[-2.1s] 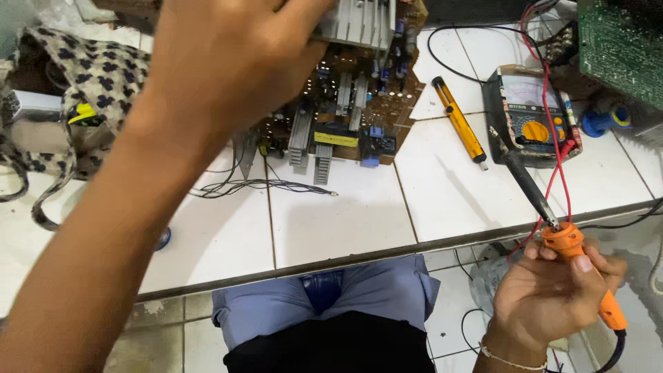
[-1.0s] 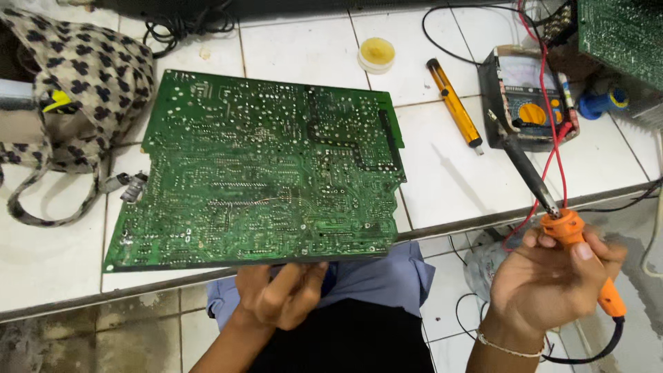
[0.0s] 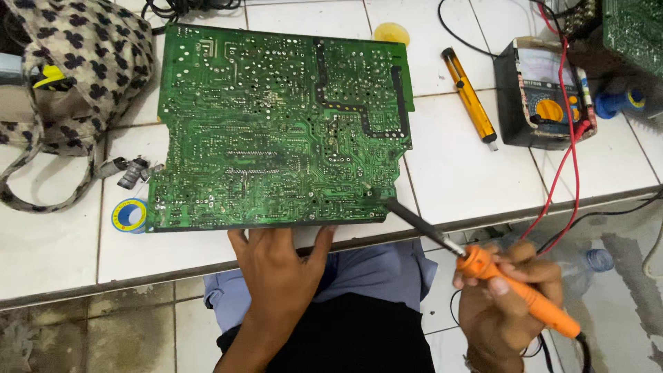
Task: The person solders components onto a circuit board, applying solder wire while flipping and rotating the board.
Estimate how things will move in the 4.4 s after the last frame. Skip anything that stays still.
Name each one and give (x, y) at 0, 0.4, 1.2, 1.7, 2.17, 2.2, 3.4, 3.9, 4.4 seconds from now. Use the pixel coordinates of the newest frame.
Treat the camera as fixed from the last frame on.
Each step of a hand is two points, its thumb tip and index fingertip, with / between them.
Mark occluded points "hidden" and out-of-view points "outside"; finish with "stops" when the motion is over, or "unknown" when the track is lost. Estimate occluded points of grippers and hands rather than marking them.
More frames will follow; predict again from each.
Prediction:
orange-handled soldering iron: (474, 261) (430, 264) (417, 271) (417, 275) (413, 274) (413, 274) (410, 276) (437, 263) (400, 165)
left hand: (336, 229)/(300, 225) (332, 225)/(299, 233) (281, 192)/(287, 170) (315, 194)/(305, 187) (250, 174)/(247, 179) (239, 166)/(237, 172) (145, 120)/(155, 128) (204, 167)/(209, 151) (237, 134)/(246, 126)
right hand: (496, 284)/(506, 284) (447, 284)/(458, 280) (435, 292)/(447, 292) (435, 294)/(447, 293) (430, 296)/(441, 297) (430, 296)/(441, 296) (425, 302)/(438, 298) (453, 291)/(472, 287) (417, 182)/(431, 182)

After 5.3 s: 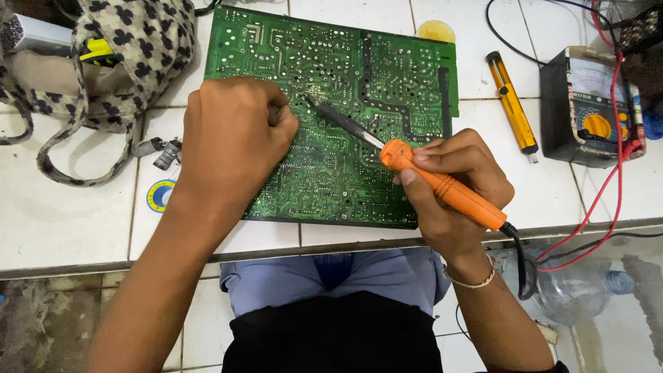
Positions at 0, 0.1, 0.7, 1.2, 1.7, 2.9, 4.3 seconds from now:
orange-handled soldering iron: (399, 156) (399, 156) (406, 149) (406, 150) (403, 154) (400, 157) (415, 156)
right hand: (410, 167)/(425, 168) (410, 168)/(425, 169) (423, 159)/(432, 164) (423, 158)/(432, 165) (418, 163)/(428, 168) (412, 167)/(425, 169) (438, 161)/(444, 171)

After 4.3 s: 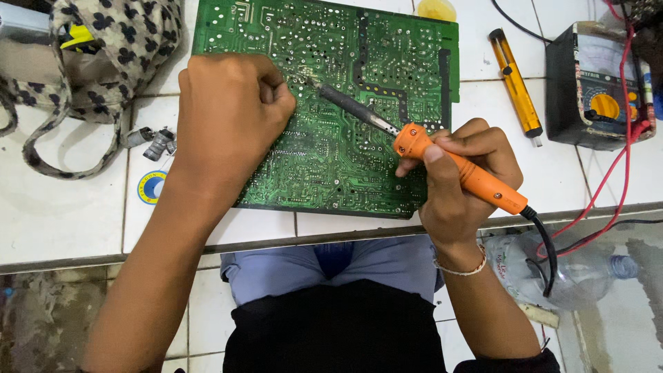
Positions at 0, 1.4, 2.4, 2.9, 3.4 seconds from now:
orange-handled soldering iron: (413, 142) (421, 145) (407, 51) (404, 52) (380, 94)
left hand: (276, 97)/(279, 102) (186, 166)/(183, 165) (230, 148)/(228, 154) (219, 139)/(223, 140) (214, 170)/(214, 163)
right hand: (437, 147)/(443, 158) (439, 154)/(457, 152) (437, 57)/(436, 42) (433, 57)/(435, 42) (410, 92)/(410, 76)

